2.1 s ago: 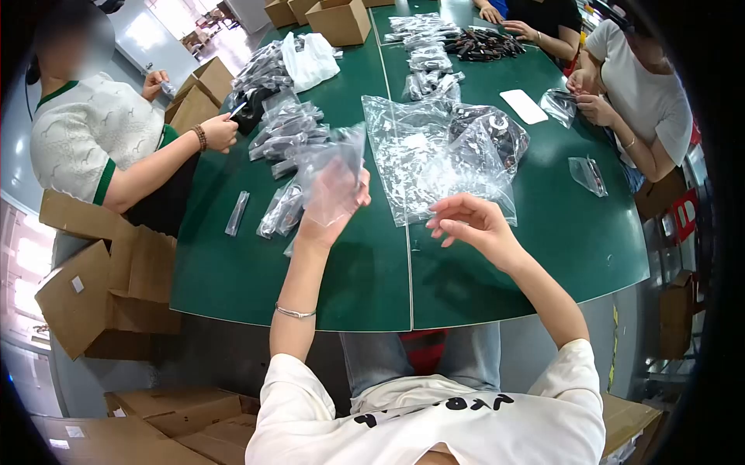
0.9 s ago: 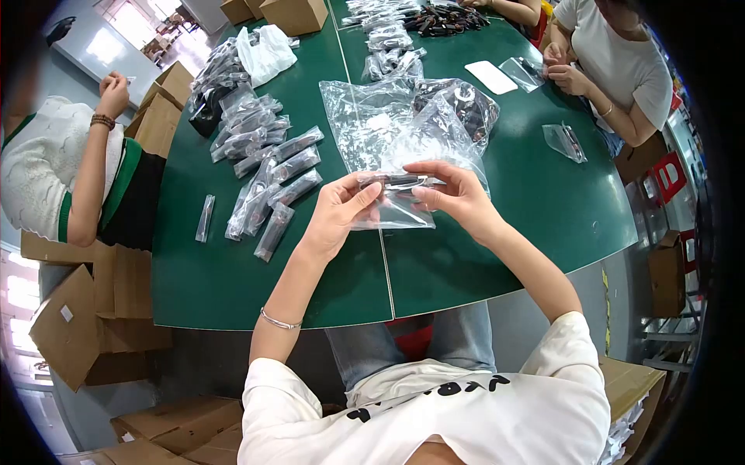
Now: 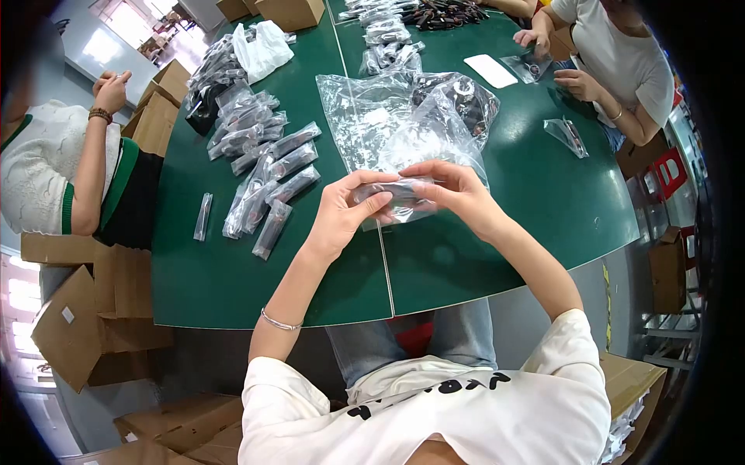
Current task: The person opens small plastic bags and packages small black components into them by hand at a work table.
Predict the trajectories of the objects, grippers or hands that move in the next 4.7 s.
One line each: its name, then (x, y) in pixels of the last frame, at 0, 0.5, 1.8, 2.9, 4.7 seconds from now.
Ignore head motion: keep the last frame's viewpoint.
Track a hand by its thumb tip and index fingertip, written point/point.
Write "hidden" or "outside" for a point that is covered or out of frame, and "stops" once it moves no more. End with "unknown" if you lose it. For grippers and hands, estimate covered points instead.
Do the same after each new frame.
clear packet with black keychain inside: (393, 194) (404, 192) (220, 185) stops
left hand: (389, 195)/(394, 179) (385, 193)/(393, 184) (224, 193)/(213, 198) (324, 164)/(321, 169) unknown
right hand: (418, 187)/(404, 177) (421, 199)/(408, 180) (418, 192)/(403, 192) (522, 106)/(518, 108) (514, 64)/(517, 53)

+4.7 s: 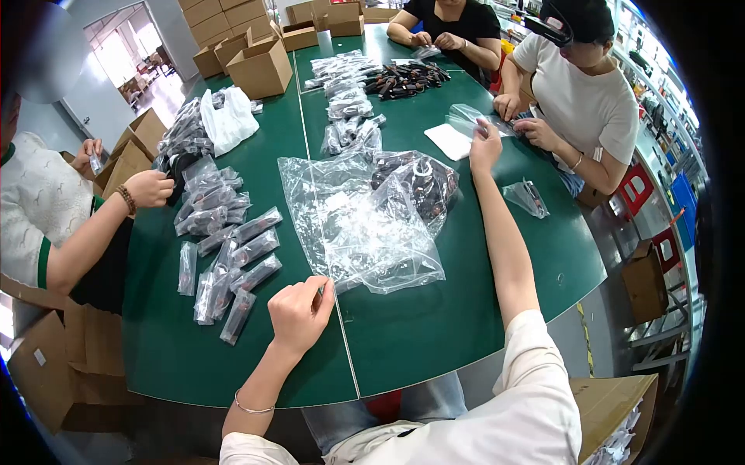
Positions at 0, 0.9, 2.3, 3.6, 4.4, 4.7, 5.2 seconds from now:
small clear plastic bag: (468, 120) (292, 283) (318, 330) (351, 317) (365, 315) (368, 322) (362, 314)
small clear plastic bag: hidden hidden (304, 333) (322, 369) (337, 360) stops
large clear bag of black keychains: (405, 212) (405, 212) (405, 212) (405, 212) (423, 208) (418, 207) (416, 210)
right hand: (474, 131)/(477, 119) (343, 287)/(318, 274) (336, 306)/(331, 277) (343, 322)/(346, 287) (417, 206)/(415, 181) (413, 213)/(412, 200) (397, 209)/(403, 202)

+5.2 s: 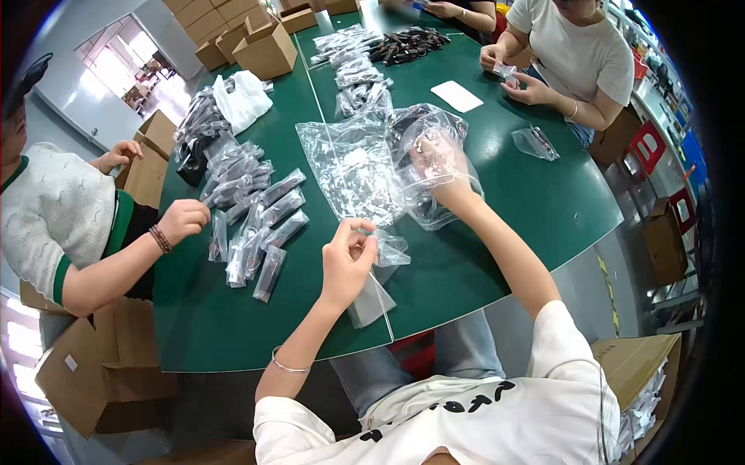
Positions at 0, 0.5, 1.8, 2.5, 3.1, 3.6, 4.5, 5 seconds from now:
small clear plastic bag: (389, 249) (362, 234) (384, 251) (360, 252) (346, 243) (354, 240) (337, 226) (334, 214)
small clear plastic bag: (371, 301) (361, 286) (371, 297) (362, 298) (348, 286) (353, 284) (355, 276) (357, 277)
black keychain with metal ring: hidden (439, 232) (378, 227) (358, 242) (361, 226) stops
left hand: (374, 239)/(370, 232) (344, 224)/(339, 217) (367, 235)/(367, 223) (353, 230)/(357, 219) (342, 227)/(346, 210) (346, 220)/(342, 224) (345, 225)/(341, 225) (344, 227)/(344, 225)
right hand: (412, 153)/(417, 147) (403, 205)/(404, 213) (374, 209)/(372, 206) (367, 239)/(360, 240) (366, 241)/(344, 212) (370, 237)/(357, 218) (362, 230)/(351, 211) (360, 225)/(359, 215)

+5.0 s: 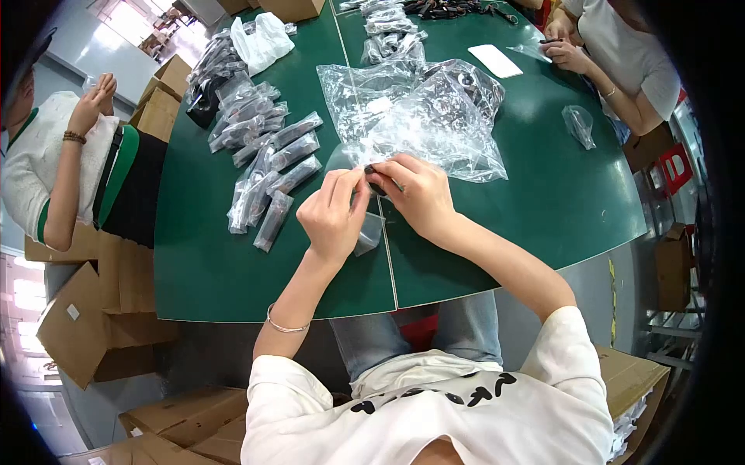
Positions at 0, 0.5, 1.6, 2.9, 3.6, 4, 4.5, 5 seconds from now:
small clear plastic bag: (349, 163) (346, 153) (378, 183) (381, 176) (390, 175) (389, 175) (395, 185) (407, 171)
small clear plastic bag: (368, 235) (371, 235) (367, 252) (347, 241) (349, 240) (347, 234) (353, 239) (355, 247)
black keychain with metal ring: (375, 181) (369, 169) (387, 186) (396, 189) (406, 195) (402, 201) (408, 212) (423, 195)
left hand: (359, 178)/(359, 175) (363, 180)/(361, 175) (387, 182)/(376, 169) (319, 155)/(330, 151) (334, 166)/(333, 167) (322, 165)/(319, 168) (328, 166)/(325, 168) (350, 168)/(346, 172)
right hand: (377, 178)/(377, 167) (378, 179)/(372, 161) (396, 174)/(381, 162) (415, 156)/(409, 147) (417, 152)/(416, 138) (417, 156)/(417, 142) (417, 156)/(416, 141) (426, 147)/(425, 134)

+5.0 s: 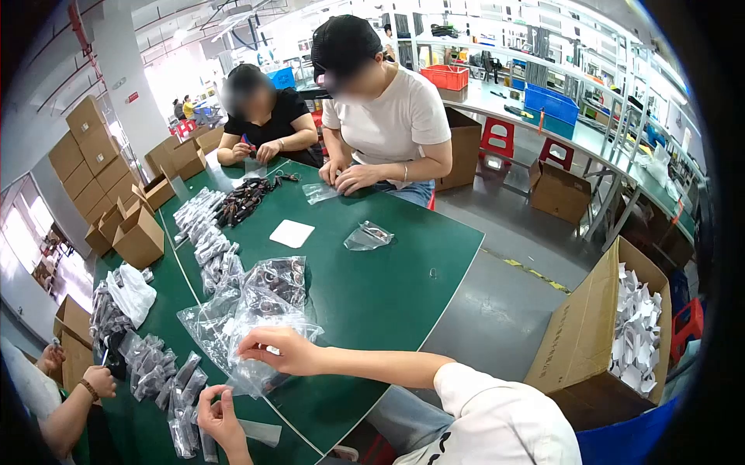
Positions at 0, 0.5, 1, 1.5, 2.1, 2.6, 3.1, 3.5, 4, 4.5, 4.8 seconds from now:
small clear plastic bag: (253, 374) (248, 380) (252, 396) (252, 403) (253, 403) (255, 408) (259, 397) stops
small clear plastic bag: (258, 432) (256, 430) (264, 428) (265, 427) (266, 427) (268, 427) (279, 436) stops
black keychain with metal ring: (271, 382) (267, 390) hidden hidden hidden hidden hidden hidden hidden (270, 393) (264, 396)
left hand: (223, 388)/(224, 391) (215, 391)/(214, 394) (227, 397)/(225, 398) (231, 403)/(226, 401) (229, 401)/(225, 402) (236, 403)/(229, 402) (251, 395)/(248, 395) (253, 401)/(252, 406) (252, 396)/(248, 394) (258, 396)/(253, 397) (261, 398)/(255, 398)
right hand: (248, 358)/(242, 352) (249, 359)/(241, 353) (251, 397)/(243, 385) (254, 401)/(244, 395) (259, 398)/(242, 397) (251, 403)/(245, 397) (251, 401)/(247, 393) (246, 410)/(251, 403) (246, 402)/(237, 400) (252, 407)/(241, 397) (251, 403)/(245, 400)

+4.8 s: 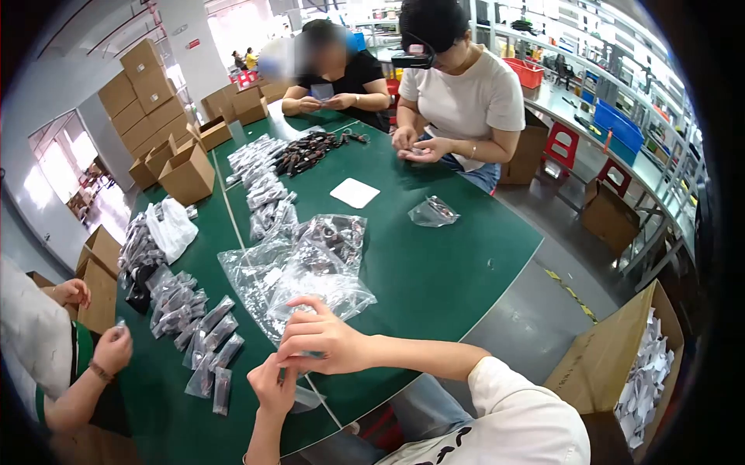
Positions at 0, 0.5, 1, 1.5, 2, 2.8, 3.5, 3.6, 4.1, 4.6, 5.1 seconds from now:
small clear plastic bag: (297, 358) (305, 350) (252, 345) (267, 332) (263, 334) (279, 360) (306, 353) (302, 355) (271, 340) (285, 357) (286, 349)
small clear plastic bag: (306, 399) (309, 412) (274, 403) (284, 407) (282, 401) (290, 405) (286, 399) (288, 397) (284, 402) (275, 410) (285, 408)
black keychain with metal ring: (302, 357) (290, 360) (278, 363) (289, 339) (282, 341) (274, 352) (278, 348) (278, 347) (281, 344) (290, 346) (287, 346)
left hand: (297, 358)/(289, 357) (314, 362)/(314, 360) (246, 342)/(262, 342) (282, 346)/(286, 335) (267, 342)/(281, 339) (274, 353)/(276, 344) (296, 361)/(284, 339) (289, 359)/(276, 338) (267, 353)/(272, 339) (254, 352)/(271, 342) (285, 357)/(279, 338)
right hand: (289, 364)/(284, 359) (298, 336)/(299, 326) (292, 360)/(279, 350) (295, 322)/(290, 323) (292, 332)/(283, 331) (297, 334)/(283, 330) (305, 308)/(294, 321) (304, 314)/(291, 320) (294, 336)/(284, 327) (298, 322)/(296, 326) (296, 329)/(288, 320)

